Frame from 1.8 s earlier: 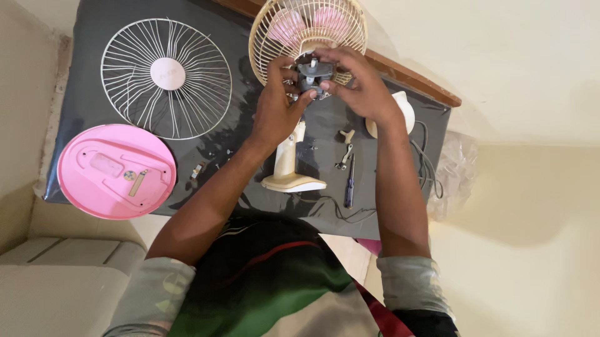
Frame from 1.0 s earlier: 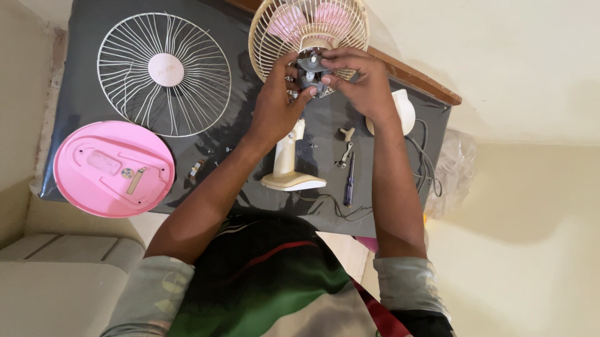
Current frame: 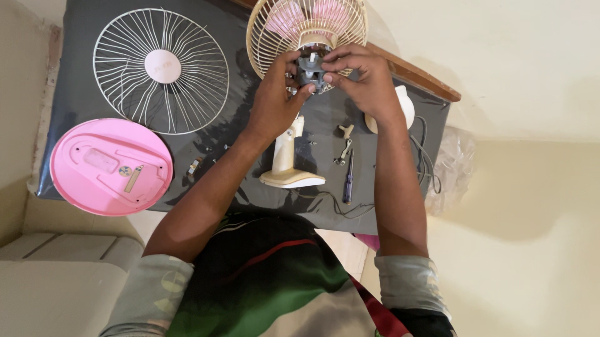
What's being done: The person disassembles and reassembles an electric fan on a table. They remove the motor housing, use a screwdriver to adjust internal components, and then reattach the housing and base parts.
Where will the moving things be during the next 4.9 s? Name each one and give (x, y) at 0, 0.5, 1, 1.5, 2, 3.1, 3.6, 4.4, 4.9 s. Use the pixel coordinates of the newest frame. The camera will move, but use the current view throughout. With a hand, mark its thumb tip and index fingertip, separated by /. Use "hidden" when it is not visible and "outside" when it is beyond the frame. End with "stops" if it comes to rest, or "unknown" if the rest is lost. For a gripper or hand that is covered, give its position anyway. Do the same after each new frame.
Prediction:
cream table fan with pink blades: (312, 45) (312, 45) (313, 41) (314, 43) (316, 44) (324, 47) (322, 45) (326, 44) (326, 40)
left hand: (313, 89)/(299, 54) (313, 87)/(303, 59) (307, 88)/(302, 58) (306, 89)/(304, 57) (305, 91)/(315, 72) (310, 89)/(317, 71) (308, 90)/(304, 59) (311, 93)/(299, 51) (312, 92)/(301, 52)
right hand: (326, 80)/(325, 66) (324, 88)/(323, 74) (319, 97)/(328, 60) (317, 90)/(324, 72) (321, 93)/(330, 67) (345, 156)/(350, 151) (385, 141)/(389, 134) (320, 148)/(321, 135) (328, 137)/(329, 135)

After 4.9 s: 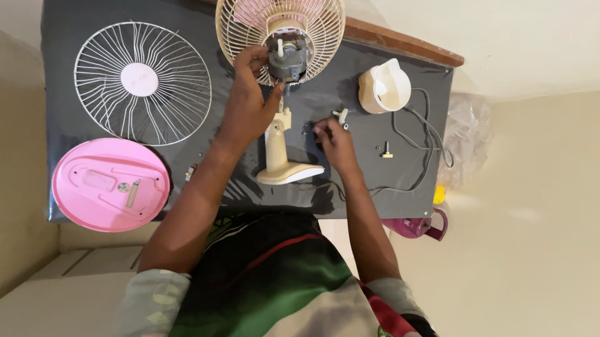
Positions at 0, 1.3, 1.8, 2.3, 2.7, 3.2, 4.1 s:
cream table fan with pink blades: (285, 31) (274, 21) (273, 22) stops
left hand: (282, 87)/(261, 48) (292, 76)/(281, 50) (292, 77)/(280, 50) (292, 77)/(274, 51) stops
right hand: (316, 130)/(317, 127) (304, 62)/(303, 52) (300, 61)/(297, 52) (296, 63)/(294, 55) (298, 63)/(292, 51) (288, 64)/(310, 62) (290, 66)/(302, 59)

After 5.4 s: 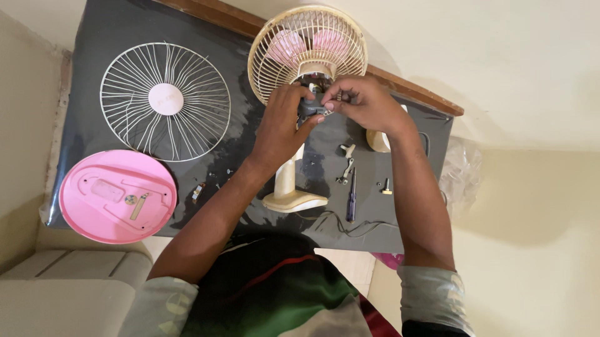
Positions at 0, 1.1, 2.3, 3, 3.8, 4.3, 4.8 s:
small metal screw: (312, 161) (314, 162) (301, 88) (296, 88) (296, 90) (295, 91) (292, 89)
left hand: (322, 121)/(310, 96) (312, 113)/(300, 83) (315, 119)/(303, 94) (312, 116)/(299, 93) (310, 114)/(295, 95) stops
right hand: (327, 106)/(324, 103) (316, 169)/(316, 153) (309, 87)/(305, 80) (302, 88)/(301, 85) (308, 90)/(303, 87) (306, 84)/(308, 88) (303, 83)/(303, 80)

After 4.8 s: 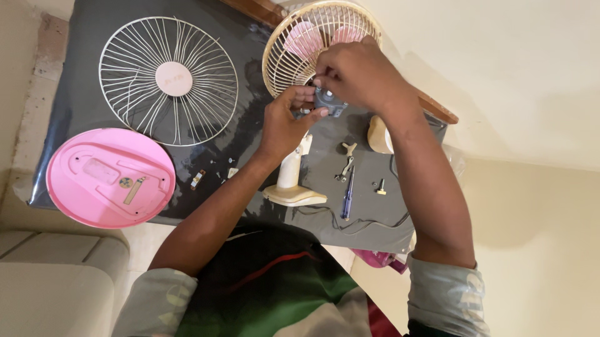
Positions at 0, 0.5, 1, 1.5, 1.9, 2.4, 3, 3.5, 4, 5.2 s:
cream table fan with pink blades: (322, 70) (324, 70) (321, 71) (323, 70) (337, 70) (349, 66) (340, 68) (339, 65) (337, 73) (337, 93)
gray gearbox with white pin: (329, 101) (329, 104) (320, 102) (323, 104) (336, 98) (347, 99) (337, 102) (333, 102) (335, 106) (331, 124)
blue-handled screwdriver: (348, 196) (348, 196) (348, 196) (348, 196) (348, 196) (360, 184) (406, 156) (428, 109) (419, 93) (387, 139)
left hand: (325, 112)/(315, 92) (326, 113)/(316, 92) (324, 112)/(314, 94) (324, 114)/(315, 96) (329, 115)/(315, 83) (351, 121)/(354, 97) (348, 112)/(347, 97) (348, 113)/(345, 99) (341, 123)/(341, 113) (337, 137)/(335, 131)
right hand: (325, 80)/(325, 77) (327, 87)/(323, 87) (325, 100)/(317, 73) (323, 86)/(320, 82) (392, 101)/(399, 97) (352, 193)/(364, 191) (407, 173)/(419, 162) (432, 101)/(434, 101) (438, 78)/(426, 84) (391, 140)/(394, 138)

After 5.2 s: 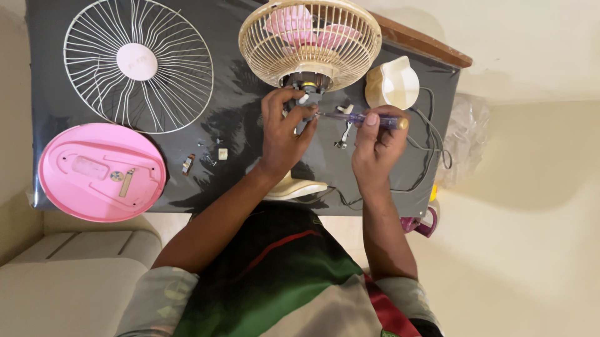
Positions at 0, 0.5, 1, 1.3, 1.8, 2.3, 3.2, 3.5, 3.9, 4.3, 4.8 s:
cream table fan with pink blades: (308, 71) (308, 71) (307, 71) (306, 69) (306, 69) (305, 70) (302, 63) stops
blue-handled screwdriver: (363, 119) (357, 115) (350, 111) (344, 109) (344, 107) (339, 109) (344, 109) (341, 104) (336, 101) stops
left hand: (317, 119)/(312, 114) (315, 120)/(313, 112) (315, 121)/(311, 114) (315, 120)/(311, 111) (313, 122)/(311, 110) (313, 122)/(311, 109) (313, 113)/(309, 102) (316, 115)/(309, 103) (317, 116)/(311, 106) (316, 116)/(310, 108) (312, 113)/(305, 104)
right hand: (372, 117)/(377, 114) (363, 109)/(370, 108) (349, 107)/(373, 91) (348, 95)/(364, 93) (338, 107)/(360, 93) (342, 103)/(361, 76) (339, 109)/(374, 109) (350, 113)/(366, 96) (334, 101)/(360, 88) (337, 99)/(361, 84) (347, 104)/(360, 84)

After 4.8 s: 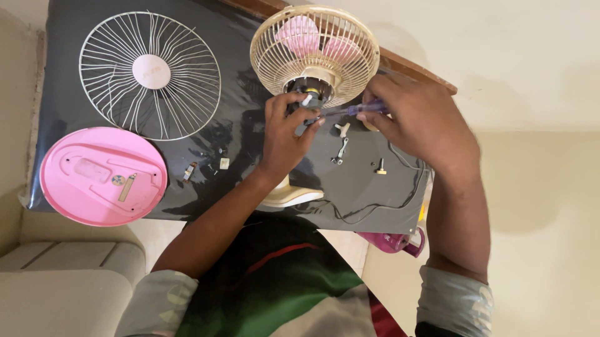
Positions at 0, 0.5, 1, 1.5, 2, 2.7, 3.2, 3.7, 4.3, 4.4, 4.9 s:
blue-handled screwdriver: (357, 109) (356, 109) (356, 109) (352, 108) (351, 107) (352, 108) (353, 108) (368, 83) (339, 89) stops
left hand: (321, 123)/(316, 114) (322, 123)/(317, 114) (322, 123)/(317, 113) (321, 125)/(316, 114) (322, 126)/(318, 115) (320, 123)/(313, 112) (320, 126)/(312, 112) (318, 125)/(292, 94) (318, 126)/(293, 96) stops
right hand: (361, 115)/(373, 98) (358, 118)/(373, 94) (361, 116)/(373, 95) (353, 107)/(377, 100) (355, 115)/(362, 101) (355, 117)/(367, 96) (356, 116)/(368, 109) (370, 91)/(383, 81) (338, 89)/(349, 83) (337, 89)/(349, 84) (335, 94)/(344, 88)

